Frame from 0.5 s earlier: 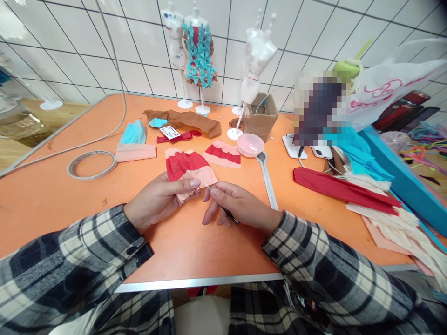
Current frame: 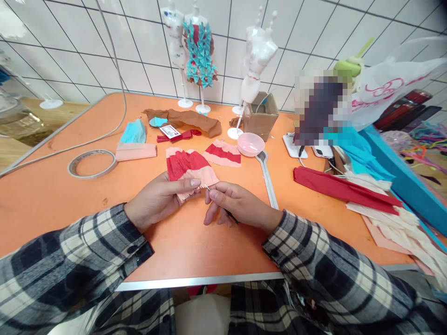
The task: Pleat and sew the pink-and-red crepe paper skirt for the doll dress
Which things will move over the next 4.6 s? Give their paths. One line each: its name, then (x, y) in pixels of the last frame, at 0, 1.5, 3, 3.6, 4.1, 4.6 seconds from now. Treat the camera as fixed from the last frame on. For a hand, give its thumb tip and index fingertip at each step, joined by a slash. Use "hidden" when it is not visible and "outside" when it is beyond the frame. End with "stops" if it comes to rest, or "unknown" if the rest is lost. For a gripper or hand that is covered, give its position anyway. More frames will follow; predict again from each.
thin black-handled craft tool: (224, 208) (224, 209) (236, 192) (234, 178) (238, 173) (221, 210)
left hand: (202, 183)/(203, 187) (202, 186)/(208, 191) (193, 182)/(197, 176) (204, 193)/(210, 185) (202, 186)/(199, 187) (199, 179)/(195, 181)
right hand: (206, 192)/(209, 204) (207, 192)/(207, 206) (221, 173)/(221, 185) (211, 187)/(221, 184) (227, 168)/(224, 177) (204, 190)/(208, 204)

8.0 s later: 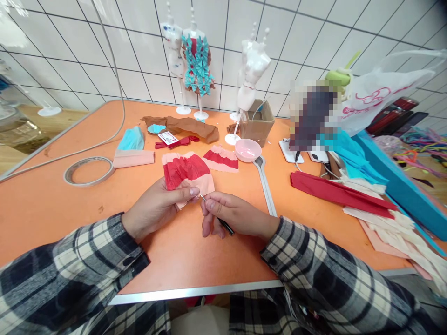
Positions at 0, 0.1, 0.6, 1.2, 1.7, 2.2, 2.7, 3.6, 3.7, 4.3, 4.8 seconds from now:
left hand: (203, 192)/(200, 203) (203, 193)/(199, 202) (200, 190)/(194, 199) (203, 192)/(199, 201) (198, 189)/(193, 194) (202, 192)/(203, 203) (202, 193)/(199, 198) (199, 192)/(200, 202) (199, 192)/(198, 200) (198, 191)/(194, 195) (196, 191)/(195, 197)

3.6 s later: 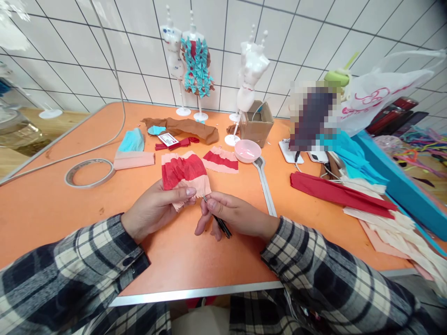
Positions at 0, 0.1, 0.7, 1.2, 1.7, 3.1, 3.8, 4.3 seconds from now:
left hand: (199, 193)/(200, 203) (199, 193)/(198, 202) (198, 192)/(194, 197) (196, 192)/(195, 198) (198, 194)/(200, 205) (196, 192)/(194, 195) (192, 191)/(193, 191) (192, 192)/(190, 192)

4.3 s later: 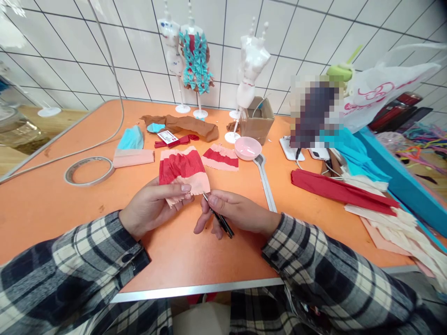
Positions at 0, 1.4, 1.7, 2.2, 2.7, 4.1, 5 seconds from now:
left hand: (191, 189)/(190, 190) (193, 192)/(189, 195) (192, 189)/(190, 189) (195, 191)/(193, 192) (191, 188)/(190, 186) (194, 190)/(192, 188) (189, 184)/(190, 180)

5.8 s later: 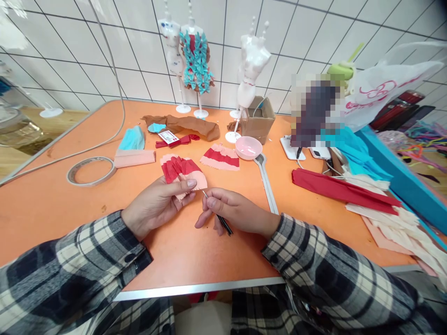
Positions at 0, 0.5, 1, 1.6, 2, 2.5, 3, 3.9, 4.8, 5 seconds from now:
left hand: (197, 183)/(190, 181) (202, 186)/(191, 190) (202, 186)/(192, 191) (200, 186)/(192, 188) (206, 189)/(199, 192) (202, 189)/(199, 191) (201, 186)/(196, 188) (201, 186)/(196, 188) (198, 183)/(194, 184) (198, 183)/(195, 181)

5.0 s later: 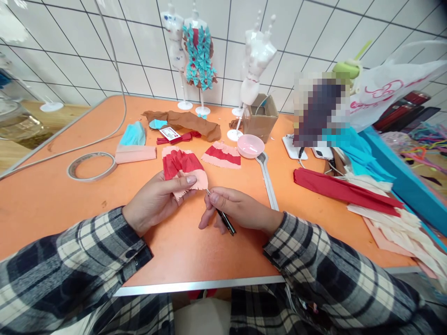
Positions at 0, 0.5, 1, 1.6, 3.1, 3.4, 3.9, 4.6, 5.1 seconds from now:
left hand: (200, 180)/(196, 178) (200, 180)/(196, 182) (200, 181)/(191, 186) (200, 182)/(197, 182) (198, 179)/(194, 177) (199, 181)/(194, 182) (199, 181)/(193, 182) (196, 178)/(192, 174) (196, 181)/(195, 176)

